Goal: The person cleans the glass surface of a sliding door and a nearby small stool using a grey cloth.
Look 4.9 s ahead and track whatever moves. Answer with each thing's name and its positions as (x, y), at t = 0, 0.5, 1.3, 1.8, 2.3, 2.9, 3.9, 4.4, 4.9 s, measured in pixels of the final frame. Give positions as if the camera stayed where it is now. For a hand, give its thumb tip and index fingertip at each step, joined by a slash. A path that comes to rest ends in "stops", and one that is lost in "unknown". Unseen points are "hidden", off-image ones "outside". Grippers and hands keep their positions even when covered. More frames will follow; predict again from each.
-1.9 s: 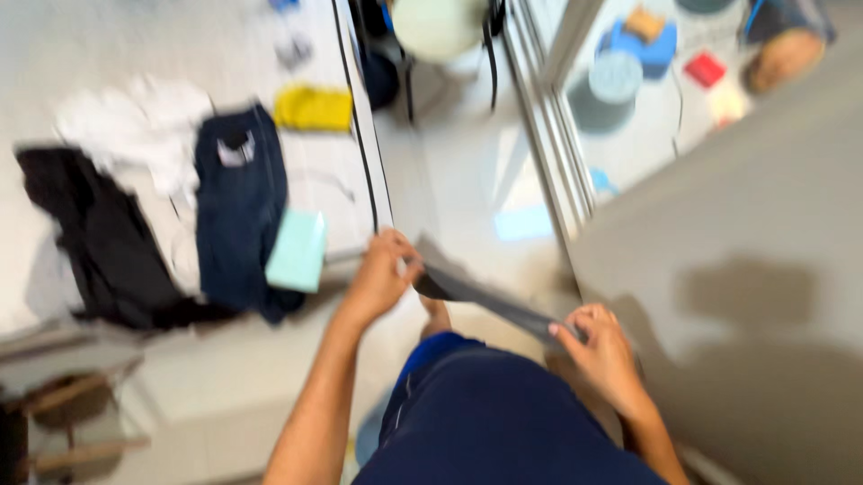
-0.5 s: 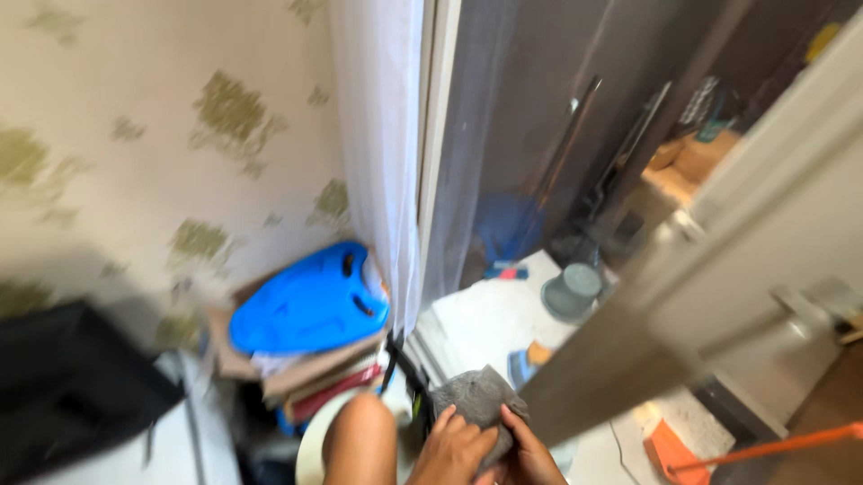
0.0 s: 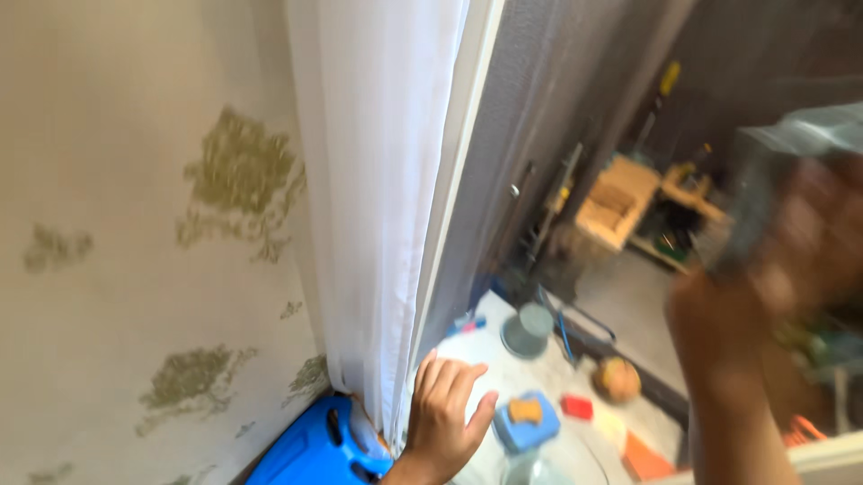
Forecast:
grey cloth: (789, 168) (818, 168) (819, 230) (715, 48) (677, 151) (841, 428) outside (667, 315) (574, 307)
left hand: (489, 406)/(481, 380) (486, 313)/(487, 296) (506, 305)/(509, 291) (448, 240)/(440, 212) (436, 232)/(423, 200) (463, 298)/(467, 264) (605, 404)/(620, 355) (680, 370)/(688, 313) (605, 329)/(567, 273)
right hand: (699, 280)/(752, 244) (666, 166)/(727, 122) (705, 228)/(807, 211) (565, 131)/(590, 94) (603, 168)/(614, 137) (756, 384)/(821, 378) (783, 348)/(852, 335) (742, 424)/(776, 380) (716, 468)/(718, 427)

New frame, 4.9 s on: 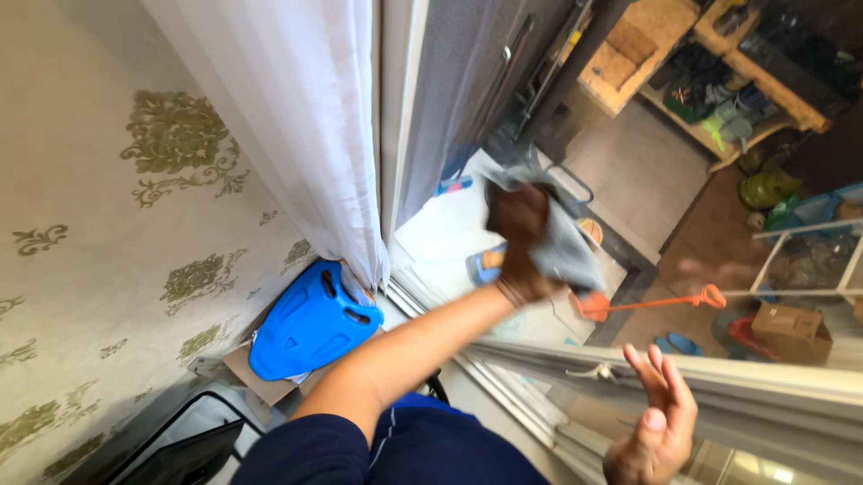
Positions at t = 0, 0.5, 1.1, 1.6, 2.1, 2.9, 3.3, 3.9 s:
grey cloth: (546, 232) (492, 179) (817, 378) (765, 417) (647, 388) (701, 247) (524, 226) (488, 247)
left hand: (577, 254)/(542, 194) (537, 212)/(493, 158) (753, 401)/(827, 426) (736, 418)/(789, 441) (628, 391)/(667, 408) (680, 301)/(685, 248) (569, 225)/(548, 212) (501, 246)/(488, 249)
right hand: (656, 413)/(671, 363) (641, 404)/(645, 357) outside outside outside outside/(703, 458) (672, 445)/(650, 400) (656, 433)/(631, 394)

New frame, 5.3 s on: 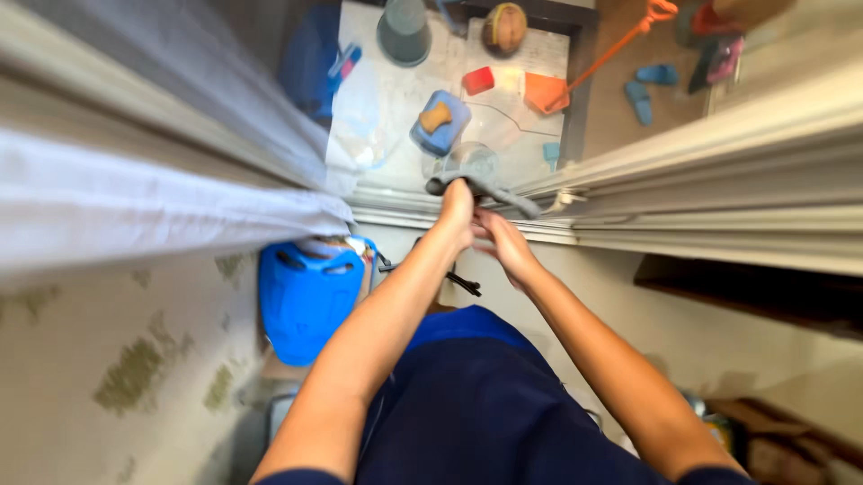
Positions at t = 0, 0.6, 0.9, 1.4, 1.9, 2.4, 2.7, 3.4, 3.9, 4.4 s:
grey cloth: (483, 193) (618, 171) (577, 189) (545, 190) (543, 192) (345, 118) (279, 186) (268, 97) (442, 162) (507, 187)
left hand: (460, 182)/(481, 187) (446, 261)/(443, 261) (424, 266)/(426, 265) (425, 270)/(428, 273) (415, 269)/(417, 268) (356, 283)/(362, 280) (325, 318)/(331, 312) (326, 326)/(334, 323) (356, 293)/(364, 287) (372, 290)/(379, 292)
right hand: (490, 220)/(473, 216) (620, 181)/(599, 168) (578, 188)/(556, 180) (550, 188)/(536, 197) (542, 184)/(533, 184) (340, 160)/(334, 158) (282, 210)/(273, 205) (309, 138)/(280, 133) (455, 184)/(439, 166) (475, 214)/(502, 183)

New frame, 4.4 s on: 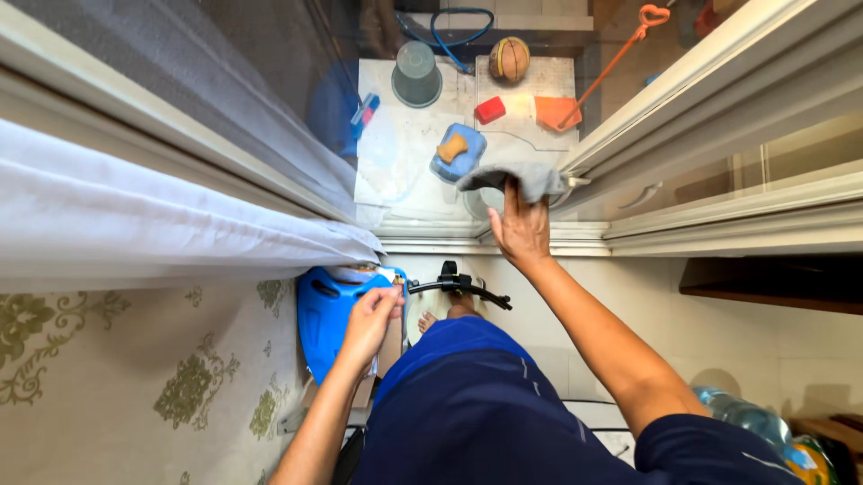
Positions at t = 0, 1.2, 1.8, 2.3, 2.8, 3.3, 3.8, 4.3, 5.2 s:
grey cloth: (515, 178) (377, 339) (411, 336) (521, 378) (639, 408) (668, 362) (673, 339) (632, 367) (429, 381)
round cream stool with black backrest: (449, 303) (449, 303) (449, 303) (446, 340) (512, 323) (570, 332) (596, 317) (588, 292) (588, 292)
left hand: (396, 290)/(402, 293) (364, 344)/(370, 334) (415, 339)/(419, 337) (525, 380)/(522, 375) (643, 412)/(635, 404) (677, 367)/(669, 363) (674, 342)/(664, 338) (648, 385)/(635, 377) (433, 379)/(427, 372)
right hand: (488, 207)/(510, 175) (391, 323)/(383, 325) (451, 333)/(440, 309) (485, 311)/(480, 299) (602, 314)/(595, 301) (679, 323)/(669, 313) (708, 309)/(700, 297) (664, 348)/(647, 351) (489, 349)/(480, 348)

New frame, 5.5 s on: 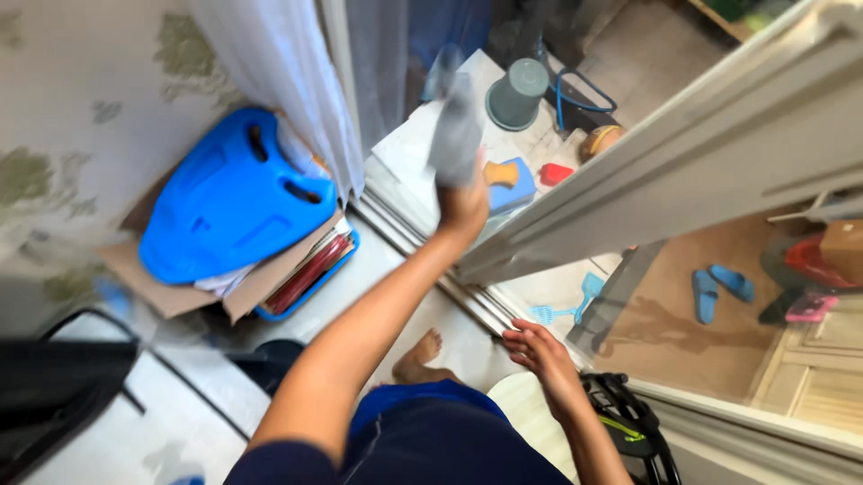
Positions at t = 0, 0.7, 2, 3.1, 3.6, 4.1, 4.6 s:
grey cloth: (456, 132) (678, 90) (374, 35) (395, 119) (480, 207) (396, 147) (380, 129)
left hand: (478, 148)/(477, 129) (626, 162)/(665, 109) (402, 37)/(396, 34) (407, 115)/(399, 120) (475, 192)/(466, 203) (422, 147)/(409, 152) (380, 108)/(373, 113)
right hand: (529, 332)/(514, 324) (570, 277)/(549, 278) (527, 245)/(509, 258) (499, 242)/(489, 256) (515, 250)/(503, 265) (531, 250)/(519, 264) (536, 256)/(524, 270)

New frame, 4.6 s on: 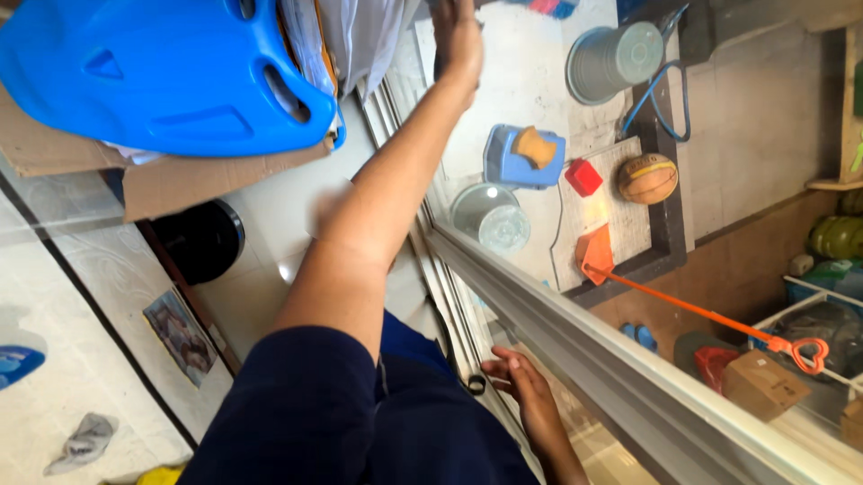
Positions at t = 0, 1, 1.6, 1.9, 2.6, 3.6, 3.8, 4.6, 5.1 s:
grey cloth: (442, 34) (555, 78) outside outside (458, 138) outside (460, 151) (430, 46) outside
left hand: (463, 6)/outside (420, 163)/(440, 166) (276, 200)/(290, 199) (311, 130)/(317, 117) (326, 158)/(327, 146) (365, 143)/(363, 126) (356, 153)/(358, 141) (351, 162)/(351, 150) (357, 157)/(361, 144)
right hand: (516, 358)/(493, 350) (487, 131)/(507, 61) outside outside (459, 148)/(459, 131) (438, 48)/(431, 11) (452, 169)/(449, 164) (430, 81)/(420, 47) outside

